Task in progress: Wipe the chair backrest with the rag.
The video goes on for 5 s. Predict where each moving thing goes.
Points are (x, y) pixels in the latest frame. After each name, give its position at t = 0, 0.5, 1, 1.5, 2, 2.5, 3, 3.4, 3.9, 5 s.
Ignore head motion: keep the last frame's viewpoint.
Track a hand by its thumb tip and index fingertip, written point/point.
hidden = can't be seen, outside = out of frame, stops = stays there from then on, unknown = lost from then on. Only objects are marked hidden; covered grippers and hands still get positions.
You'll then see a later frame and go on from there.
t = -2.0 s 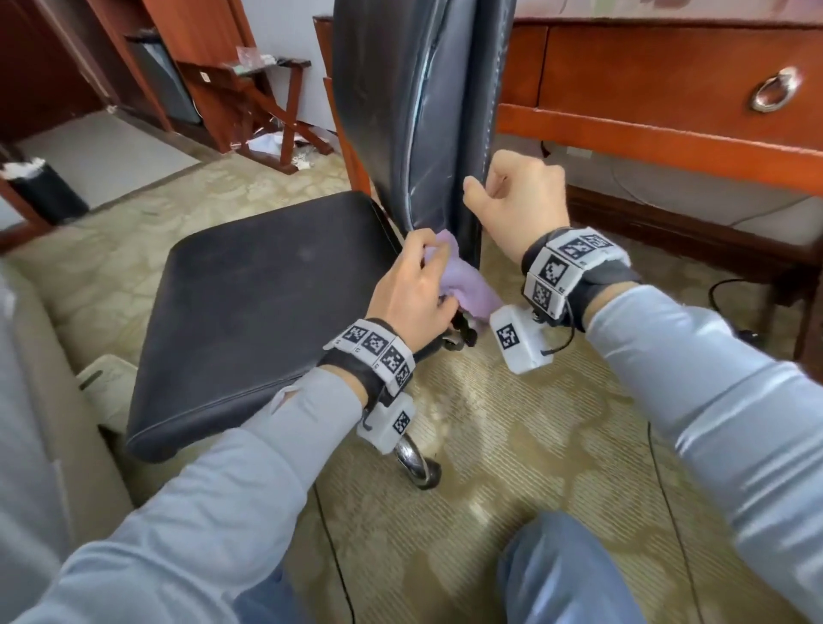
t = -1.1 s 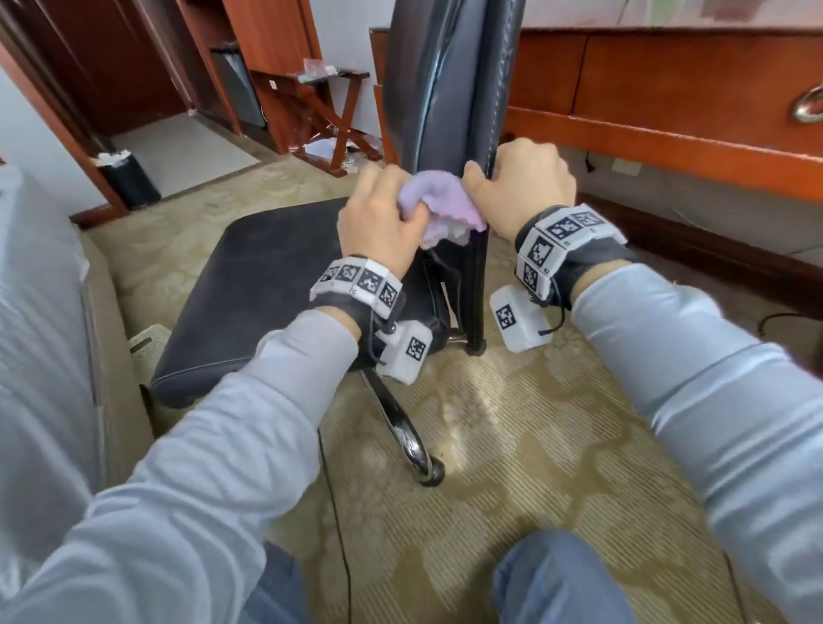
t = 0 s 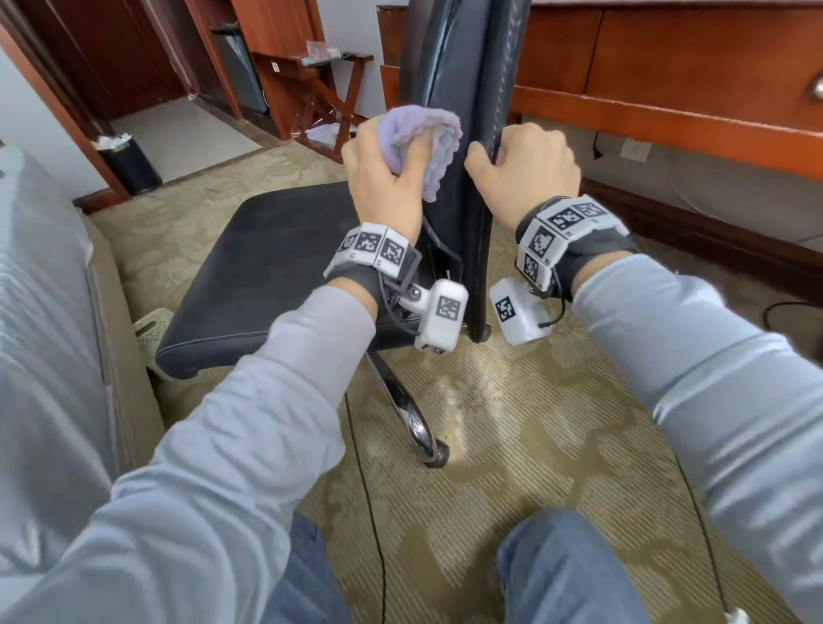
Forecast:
purple rag: (420, 144) (445, 259) (446, 249) (458, 73) (462, 3) (446, 77) (425, 168) outside (443, 28) outside
black leather office chair: (409, 203) (413, 199) (414, 201) (416, 196) (420, 170) (406, 158) (403, 136) (420, 122) (430, 104) (418, 99)
left hand: (418, 138)/(399, 137) (444, 259)/(432, 264) (442, 244)/(429, 248) (446, 104)/(422, 72) (442, 14)/outside (439, 82)/(411, 72) (411, 172)/(402, 154) outside (436, 23)/outside outside
right hand: (477, 143)/(498, 167) (480, 139)/(502, 161) (485, 136)/(507, 160) (485, 139)/(507, 161) (484, 142)/(508, 168) (487, 139)/(514, 166) (497, 129)/(529, 153) (511, 126)/(536, 148) (502, 121)/(531, 141) outside

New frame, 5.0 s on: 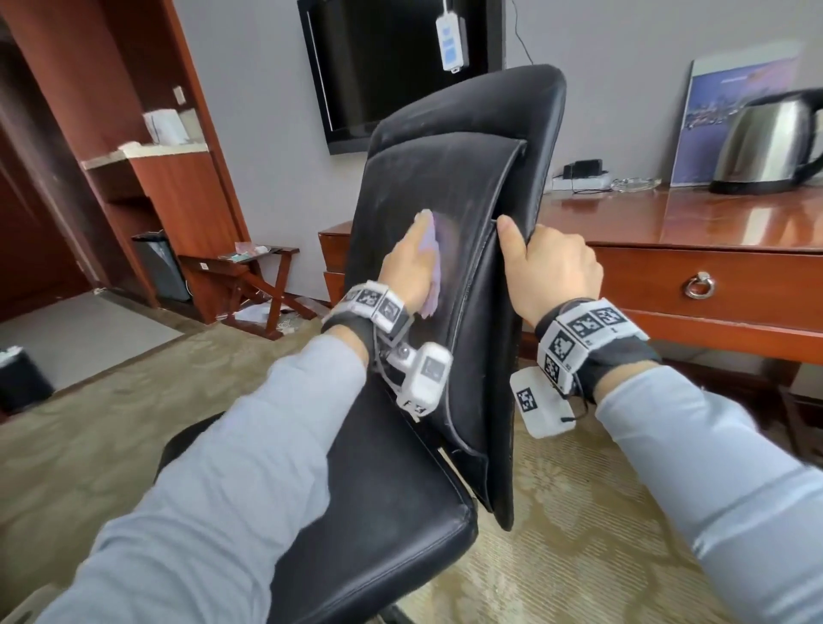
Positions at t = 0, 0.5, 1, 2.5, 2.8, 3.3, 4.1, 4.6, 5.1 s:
purple rag: (430, 262) (412, 350) (362, 355) (87, 80) (200, 470) (142, 482) (110, 296) outside (64, 140)
black leather office chair: (424, 354) (416, 361) (426, 457) (426, 383) (425, 399) (402, 416) (373, 431) (371, 431) (373, 423)
left hand: (428, 230)/(449, 233) (410, 333)/(411, 296) (368, 345)/(369, 312) outside outside outside/(12, 398) outside outside outside
right hand: (503, 217)/(526, 261) (496, 218)/(520, 263) (464, 333)/(491, 341) (245, 248)/outside (256, 522)/(97, 513) outside/(35, 536) (161, 402)/outside outside (183, 307)/outside

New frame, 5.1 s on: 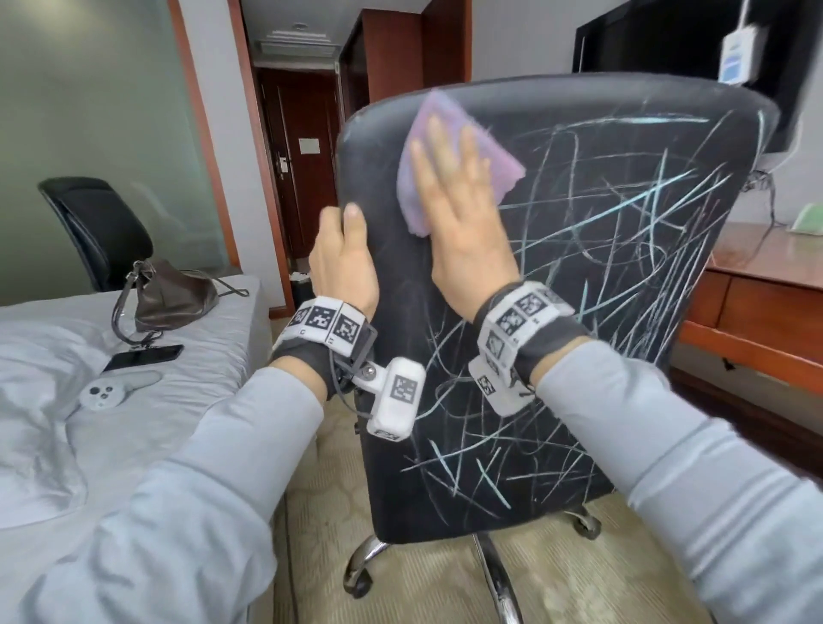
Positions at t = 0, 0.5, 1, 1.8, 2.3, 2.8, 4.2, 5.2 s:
purple rag: (453, 161) (422, 221) (447, 233) (459, 233) (423, 246) (395, 260) (522, 179) (495, 195)
black leather office chair: (527, 322) (518, 314) (513, 316) (519, 314) (529, 308) (507, 303) (514, 303) (520, 296)
left hand: (351, 197)/(360, 227) (330, 153)/(335, 175) (327, 147)/(317, 158) (397, 146)/(381, 87) (346, 166)/(393, 81) (358, 177)/(342, 104) (434, 176)/(429, 81) (438, 184)/(423, 84)
right hand: (462, 233)/(425, 149) (451, 263)/(394, 214) (432, 274)/(415, 216) (464, 278)/(429, 220) (429, 280)/(381, 245) (417, 280)/(389, 245) (555, 211)/(498, 176) (508, 226)/(476, 190)

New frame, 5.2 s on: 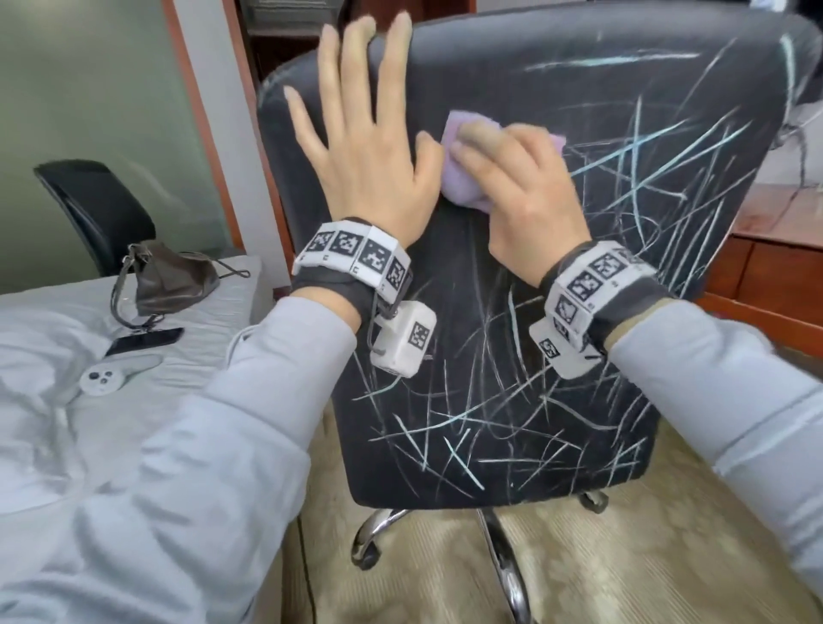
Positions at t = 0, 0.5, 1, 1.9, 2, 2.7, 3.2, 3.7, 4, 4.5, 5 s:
purple rag: (486, 157) (525, 138) (488, 143) (673, 80) (574, 103) (715, 97) (704, 168) (705, 218) (753, 140) (734, 131) (762, 46)
black leather office chair: (514, 270) (515, 281) (514, 286) (502, 279) (503, 277) (508, 275) (515, 274) (533, 264) (530, 263) (514, 260) (509, 263)
left hand: (419, 146)/(396, 25) (461, 245)/(448, 161) (458, 242)/(445, 168) (469, 238)/(444, 162) (470, 235)/(442, 161) (561, 205)/(540, 117) (567, 207)/(539, 119) (569, 209)/(556, 121) (545, 206)/(507, 124) (538, 208)/(496, 124) (544, 209)/(507, 124)
right hand: (502, 192)/(464, 152) (538, 179)/(522, 125) (516, 184)/(477, 124) (641, 156)/(687, 57) (589, 171)/(590, 78) (685, 188)/(733, 74) (698, 236)/(719, 143) (706, 266)/(736, 194) (738, 208)/(791, 122) (732, 154)/(786, 93) (748, 108)/(813, 13)

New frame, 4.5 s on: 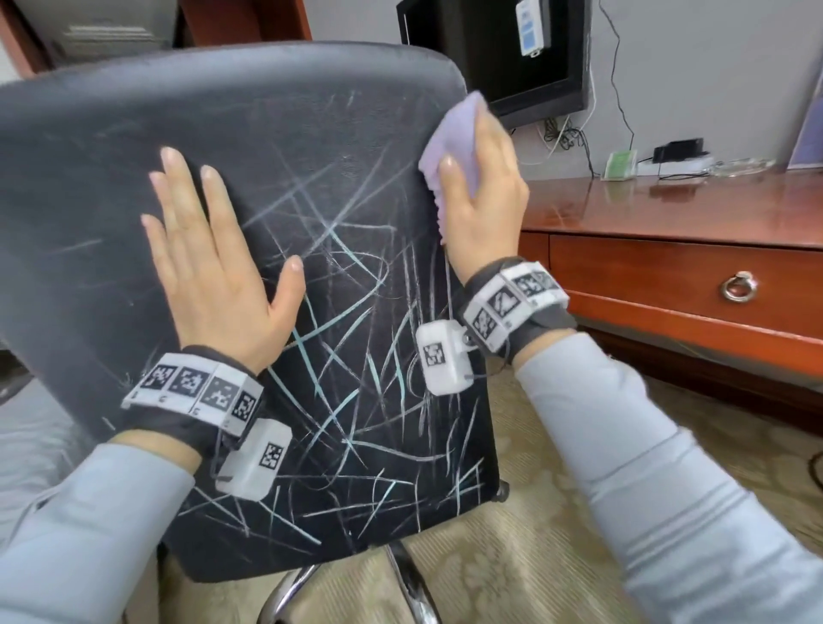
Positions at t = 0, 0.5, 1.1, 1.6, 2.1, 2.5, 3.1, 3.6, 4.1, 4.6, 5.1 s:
purple rag: (453, 154) (445, 79) (302, 214) (266, 280) (241, 255) (223, 255) (299, 232) (284, 252) (279, 277) (270, 259) (306, 355)
black leather office chair: (276, 309) (274, 312) (255, 314) (252, 320) (258, 321) (252, 320) (253, 325) (262, 323) (259, 323) (263, 328) (271, 321)
left hand: (289, 251)/(204, 172) (300, 250)/(222, 171) (241, 294)/(205, 208) (226, 316)/(204, 226) (197, 343)/(177, 252) (169, 357)/(152, 255) (190, 356)/(165, 253) (221, 339)/(192, 241) (216, 342)/(200, 240) (193, 349)/(187, 248) (197, 365)/(194, 269)
right hand: (456, 175)/(482, 118) (454, 134)/(473, 50) (327, 265)/(276, 215) (287, 283)/(276, 265) (266, 264)/(260, 256) (254, 258)/(252, 259) (325, 245)/(320, 230) (331, 281)/(272, 249) (297, 312)/(259, 256) (299, 291)/(266, 227) (307, 388)/(285, 337)

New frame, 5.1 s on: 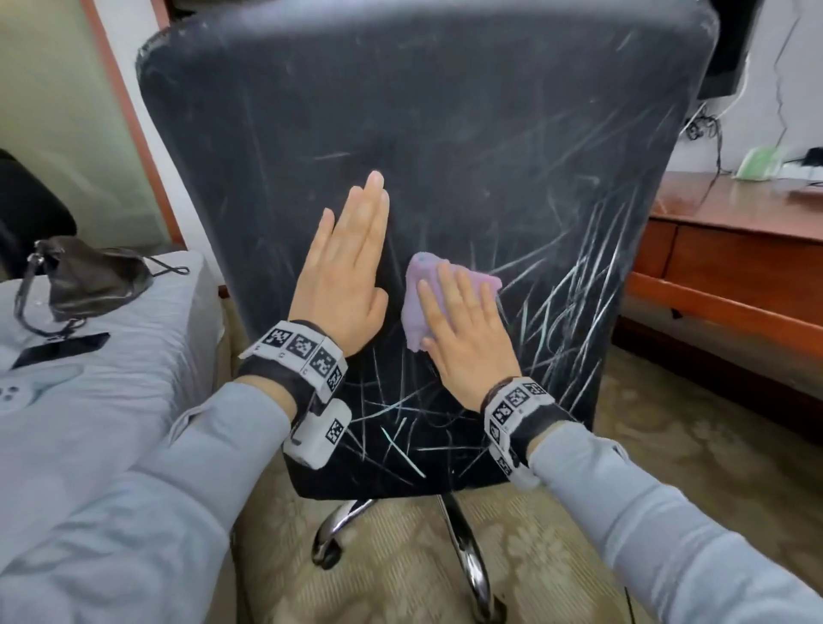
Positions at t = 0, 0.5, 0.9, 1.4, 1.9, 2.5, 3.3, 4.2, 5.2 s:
purple rag: (442, 299) (417, 356) (463, 165) (516, 225) (425, 348) (416, 332) (386, 236) (411, 347) (471, 245)
black leather office chair: (431, 257) (435, 251) (431, 248) (432, 252) (432, 254) (434, 254) (429, 250) (418, 272) (430, 245)
left hand: (357, 287)/(378, 196) (346, 289)/(366, 196) (349, 286)/(368, 196) (358, 287)/(380, 197) (377, 294)/(394, 199) (362, 293)/(385, 204) (330, 298)/(360, 219) (349, 306)/(354, 219) (400, 299)/(413, 229)
right hand: (434, 330)/(431, 277) (406, 390)/(397, 340) (425, 217)/(463, 151) (521, 267)/(511, 205) (436, 348)/(437, 346) (422, 323)/(430, 320) (387, 211)/(404, 214) (419, 333)/(420, 332) (476, 248)/(465, 251)

